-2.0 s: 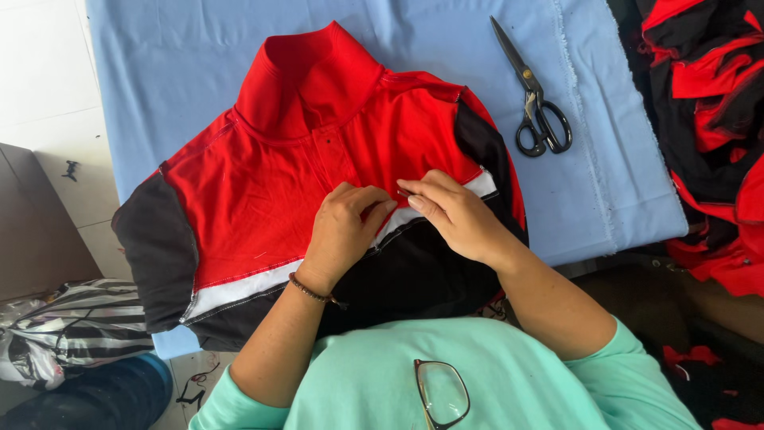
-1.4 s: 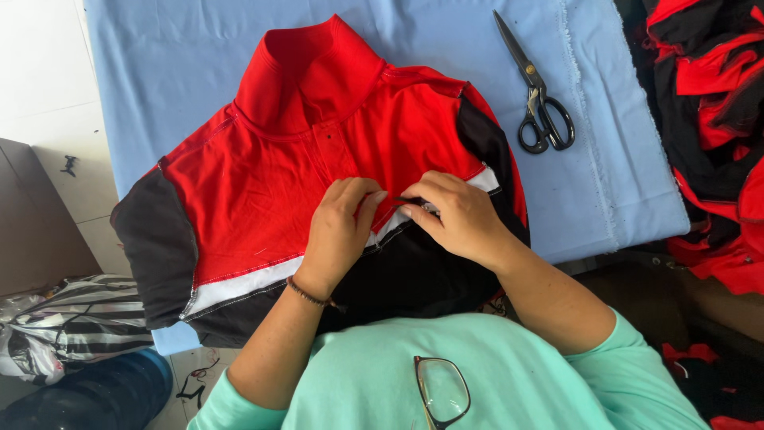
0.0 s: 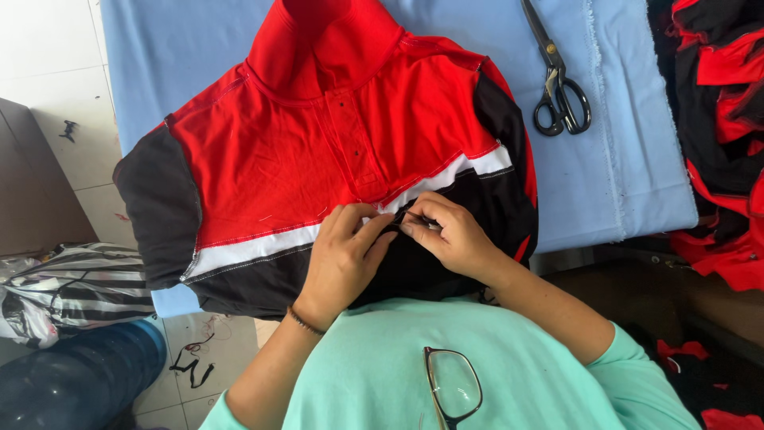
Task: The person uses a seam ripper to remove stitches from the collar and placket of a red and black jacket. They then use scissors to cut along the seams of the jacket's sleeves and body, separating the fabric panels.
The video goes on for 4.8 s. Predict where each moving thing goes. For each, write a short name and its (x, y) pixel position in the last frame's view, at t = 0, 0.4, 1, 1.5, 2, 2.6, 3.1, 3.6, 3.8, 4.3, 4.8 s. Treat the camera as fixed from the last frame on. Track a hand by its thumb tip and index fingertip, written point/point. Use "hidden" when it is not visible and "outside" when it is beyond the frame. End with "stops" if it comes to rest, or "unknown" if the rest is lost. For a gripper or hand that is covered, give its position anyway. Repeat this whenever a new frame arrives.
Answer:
red and black collared jacket: (328, 167) (330, 166) (330, 167) (332, 166) (337, 166) (337, 165) (343, 162) (343, 163) (344, 163) (336, 167) (336, 167)
small black thread snips: (418, 220) (408, 218) (399, 223) (413, 237) (418, 221) (400, 224) (411, 240) (412, 200) (400, 200) (413, 202) (376, 197)
left hand: (392, 230)/(390, 219) (372, 220)/(374, 220) (376, 219)/(374, 221) (381, 224)/(377, 210) (380, 214)/(375, 214) (381, 214)/(380, 216) (388, 202)/(391, 201) (376, 188)/(372, 191) (378, 188)/(371, 193) (324, 191)/(326, 195) (190, 228)/(185, 218)
right hand: (401, 226)/(402, 224) (403, 225)/(399, 206) (393, 227)/(396, 222) (406, 241)/(412, 230) (407, 227)/(411, 215) (397, 228)/(400, 225) (402, 246)/(406, 233) (401, 206)/(406, 194) (389, 205)/(392, 196) (405, 208)/(409, 196) (365, 213)/(364, 176)

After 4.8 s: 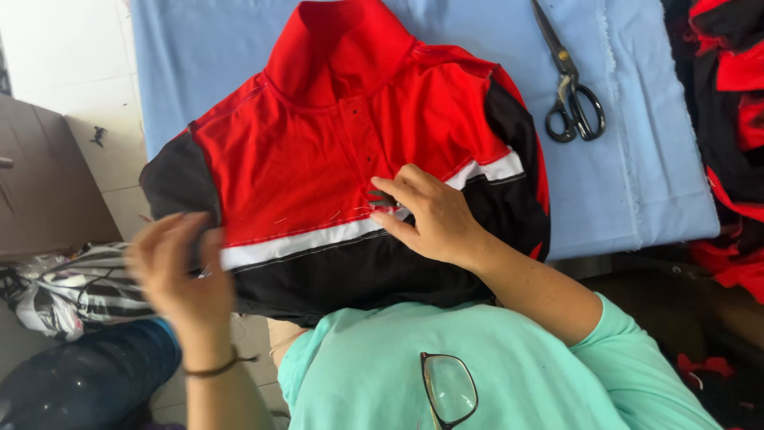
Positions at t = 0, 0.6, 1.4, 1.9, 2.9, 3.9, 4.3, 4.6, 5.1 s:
red and black collared jacket: (346, 176) (342, 174) (340, 185) (346, 179) (325, 205) (320, 204) stops
small black thread snips: (387, 201) (377, 212) (349, 60) outside (415, 277) (413, 256) (389, 229) (384, 230) (373, 240)
left hand: (209, 228)/(204, 219) (357, 216)/(350, 221) (369, 208)/(352, 189) (364, 168)/(361, 156) (348, 222)/(344, 217) (366, 245)/(367, 248) (370, 250)/(372, 251) (374, 253)/(375, 253) (373, 256)/(376, 256)
right hand: (376, 216)/(375, 180) (384, 218)/(380, 209) (353, 68)/(341, 42) outside (398, 273)/(397, 266) (395, 275)/(396, 244) (389, 234)/(390, 220) (389, 231)/(393, 226) (379, 240)/(381, 235)

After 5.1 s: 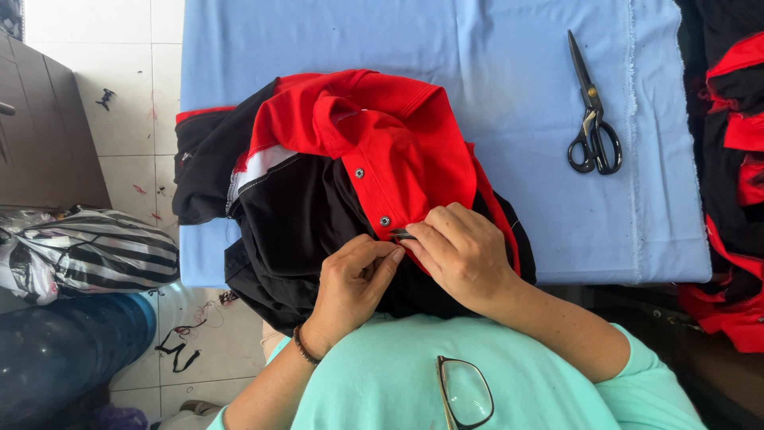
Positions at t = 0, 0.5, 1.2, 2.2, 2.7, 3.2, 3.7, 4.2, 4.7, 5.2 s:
red and black collared jacket: (351, 196) (343, 196) (343, 192) (334, 190) (331, 185) (328, 185) (330, 186) (332, 189) (341, 195) (343, 200)
small black thread snips: (403, 235) (434, 225) (398, 221) (391, 211) (377, 169) (370, 171) (369, 172) (393, 192) (426, 210) (356, 113)
left hand: (399, 251)/(402, 252) (200, 240)/(180, 224) (376, 224)/(378, 222) (365, 206)/(366, 204) (364, 189)/(362, 182) (363, 191)/(361, 184) (365, 195)/(364, 192) (363, 184)/(366, 189) (186, 208)/(192, 201) (350, 157)/(290, 125)
right hand: (409, 236)/(412, 231) (427, 229)/(438, 214) (406, 227)/(408, 218) (396, 206)/(403, 205) (383, 172)/(384, 163) (376, 173)/(380, 167) (376, 174)/(379, 169) (396, 196)/(395, 184) (405, 221)/(414, 188) (343, 127)/(345, 102)

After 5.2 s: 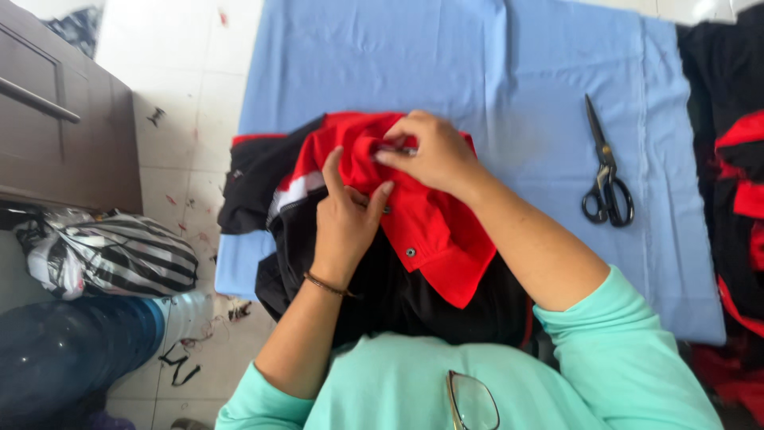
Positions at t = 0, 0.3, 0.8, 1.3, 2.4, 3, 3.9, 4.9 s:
red and black collared jacket: (376, 225) (383, 217) (384, 228) (394, 227) stops
small black thread snips: (396, 149) (447, 127) (503, 246) (504, 266) (489, 268) (483, 264) (481, 257) (510, 246)
left hand: (388, 186)/(339, 154) (409, 216)/(368, 176) (450, 272)/(438, 247) (447, 287)/(437, 258) (450, 271)/(449, 266) (444, 266)/(452, 261) (435, 266)/(446, 261) (412, 275)/(408, 271)
right hand: (384, 160)/(388, 140) (441, 104)/(420, 100) (455, 245)/(480, 231) (471, 263)/(476, 266) (482, 273)/(487, 260) (482, 264)/(483, 257) (477, 259)/(480, 253) (483, 248)/(490, 222)

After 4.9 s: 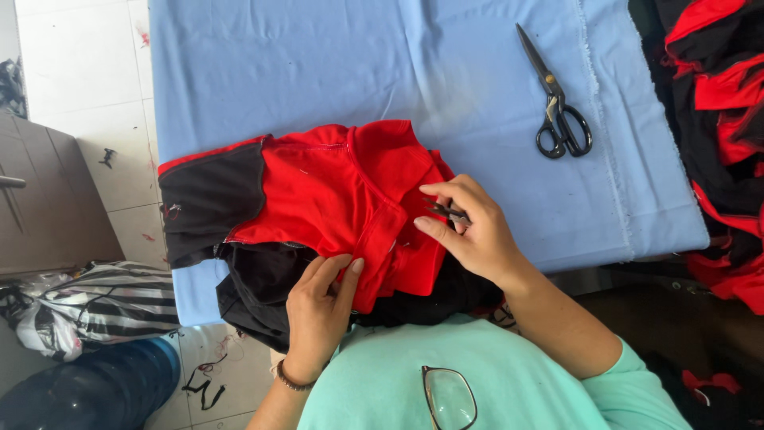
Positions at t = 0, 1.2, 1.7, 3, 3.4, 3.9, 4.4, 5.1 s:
red and black collared jacket: (334, 222) (337, 226) (337, 226) (336, 227) (333, 229) (330, 246) (323, 250) (323, 251)
small black thread snips: (448, 213) (404, 240) (397, 241) (387, 227) (491, 157) (399, 191) (299, 166) (355, 271)
left hand: (357, 266)/(355, 262) (356, 276)/(353, 274) (358, 279)/(354, 275) (354, 281)/(350, 279) (351, 281)/(348, 280) (315, 283)/(299, 261) (354, 271)/(357, 255) (333, 277)/(349, 288)
right hand: (421, 222)/(422, 193) (406, 244)/(407, 234) (399, 244)/(400, 234) (371, 240)/(369, 211) (472, 152)/(468, 180) (399, 184)/(372, 189) (289, 188)/(277, 154) (356, 275)/(357, 260)

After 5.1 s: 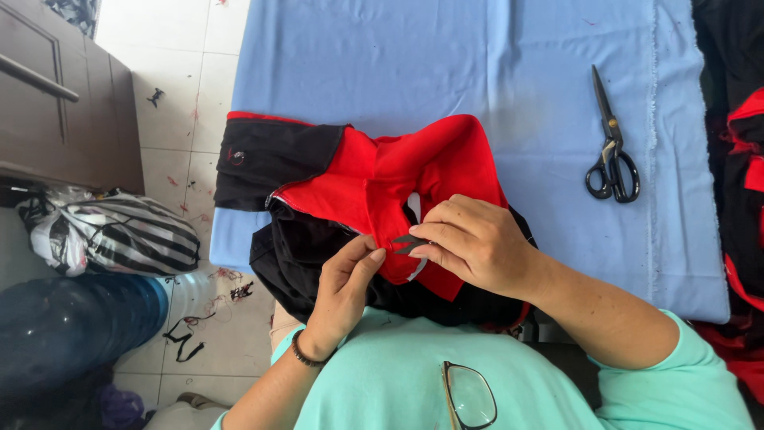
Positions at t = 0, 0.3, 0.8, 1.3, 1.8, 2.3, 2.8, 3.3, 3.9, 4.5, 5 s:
small black thread snips: (412, 242) (401, 249) (393, 257) (400, 254) (397, 245) (415, 200) (415, 179) (404, 220) (392, 220) (481, 181) (410, 200)
left hand: (380, 247)/(391, 262) (371, 250)/(379, 275) (369, 245)/(382, 269) (371, 253)/(384, 272) (365, 252)/(381, 259) (375, 258)/(380, 247) (380, 229)/(383, 220) (376, 227)/(382, 221) (377, 231)/(383, 224) (363, 232)/(370, 229) (373, 204)/(384, 206)
right hand: (414, 246)/(416, 233) (401, 249)/(405, 241) (391, 258)/(397, 248) (398, 253)/(405, 243) (395, 247)/(399, 235) (385, 202)/(389, 206) (409, 190)/(403, 166) (406, 226)/(405, 213) (396, 221)/(396, 214) (457, 188)/(461, 209) (408, 207)/(411, 192)

